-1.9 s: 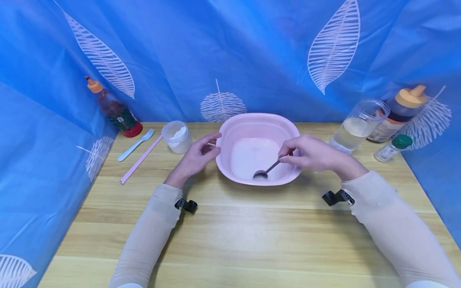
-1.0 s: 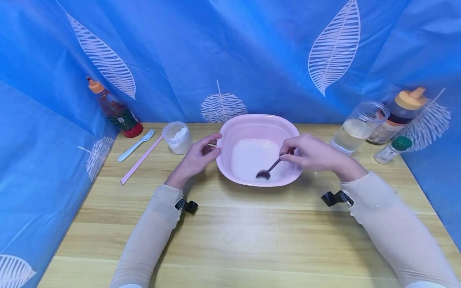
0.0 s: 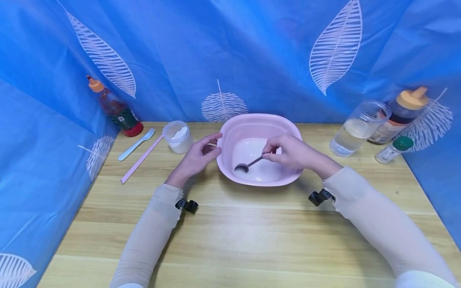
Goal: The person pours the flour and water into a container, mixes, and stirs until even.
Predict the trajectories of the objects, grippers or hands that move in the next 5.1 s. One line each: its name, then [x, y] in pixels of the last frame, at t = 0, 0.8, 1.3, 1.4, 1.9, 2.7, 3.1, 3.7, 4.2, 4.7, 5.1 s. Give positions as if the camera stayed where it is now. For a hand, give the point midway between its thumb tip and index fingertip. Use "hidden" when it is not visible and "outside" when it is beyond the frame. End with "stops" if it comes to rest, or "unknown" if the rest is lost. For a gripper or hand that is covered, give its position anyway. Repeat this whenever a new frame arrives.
small dark brown spoon: [254, 162] [286, 156] [276, 148] [283, 146] [263, 158] [262, 150] [261, 141] [266, 147] [252, 150] [251, 151] [255, 158]
right hand: [266, 158] [295, 151] [285, 147] [290, 144] [274, 153] [274, 147] [269, 143] [276, 148] [262, 149] [261, 152] [267, 156]

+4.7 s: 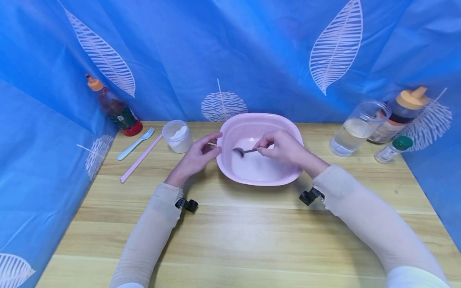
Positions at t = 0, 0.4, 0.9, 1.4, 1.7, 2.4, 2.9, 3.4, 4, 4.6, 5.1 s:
small dark brown spoon: [251, 150] [255, 158] [280, 138] [264, 159] [275, 155] [256, 158] [254, 152] [269, 146] [282, 148] [281, 160] [273, 145]
right hand: [261, 151] [267, 156] [287, 137] [276, 156] [284, 149] [267, 155] [264, 151] [279, 148] [293, 147] [290, 157] [282, 146]

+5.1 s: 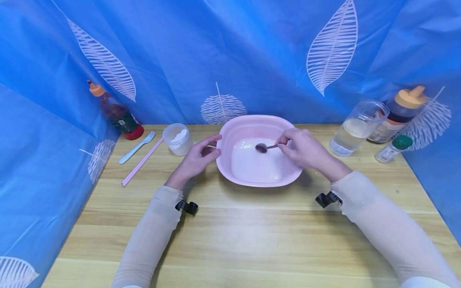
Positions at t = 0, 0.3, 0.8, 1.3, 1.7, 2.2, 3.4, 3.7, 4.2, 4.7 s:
small dark brown spoon: [272, 146] [288, 152] [260, 151] [286, 151] [259, 155] [258, 144] [260, 154] [275, 164] [272, 142] [259, 162]
right hand: [281, 147] [296, 149] [271, 148] [295, 144] [272, 151] [266, 146] [273, 156] [289, 162] [282, 141] [265, 157]

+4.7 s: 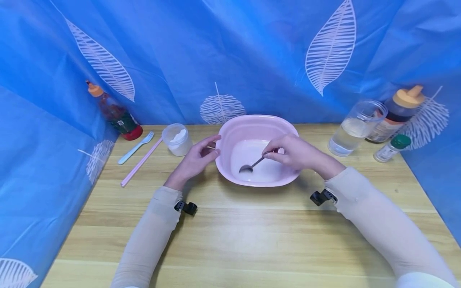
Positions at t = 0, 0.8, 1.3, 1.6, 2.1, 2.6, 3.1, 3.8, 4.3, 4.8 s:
small dark brown spoon: [258, 162] [280, 144] [256, 150] [278, 141] [270, 167] [257, 152] [262, 163] [256, 162] [281, 152] [273, 139]
right hand: [264, 157] [289, 141] [267, 148] [288, 139] [280, 162] [268, 150] [276, 158] [269, 158] [291, 149] [281, 139]

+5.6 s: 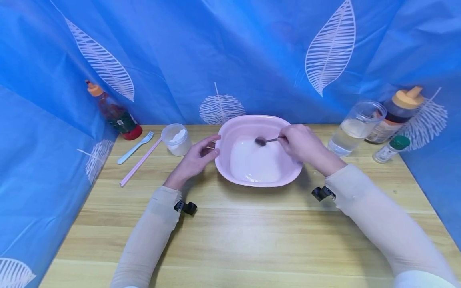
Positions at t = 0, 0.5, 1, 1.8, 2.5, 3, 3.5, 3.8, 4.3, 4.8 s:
small dark brown spoon: [272, 140] [253, 155] [288, 147] [273, 151] [261, 169] [276, 143] [259, 155] [278, 153] [279, 153] [266, 150]
right hand: [279, 141] [265, 155] [295, 150] [285, 153] [275, 166] [285, 145] [272, 155] [289, 154] [290, 153] [279, 151]

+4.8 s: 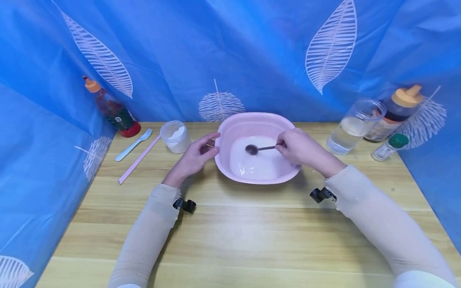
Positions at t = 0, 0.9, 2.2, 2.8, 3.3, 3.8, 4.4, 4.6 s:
small dark brown spoon: [265, 148] [276, 140] [267, 166] [258, 153] [275, 161] [272, 143] [266, 160] [271, 166]
right hand: [278, 148] [286, 143] [283, 164] [273, 155] [289, 162] [284, 146] [278, 157] [284, 160]

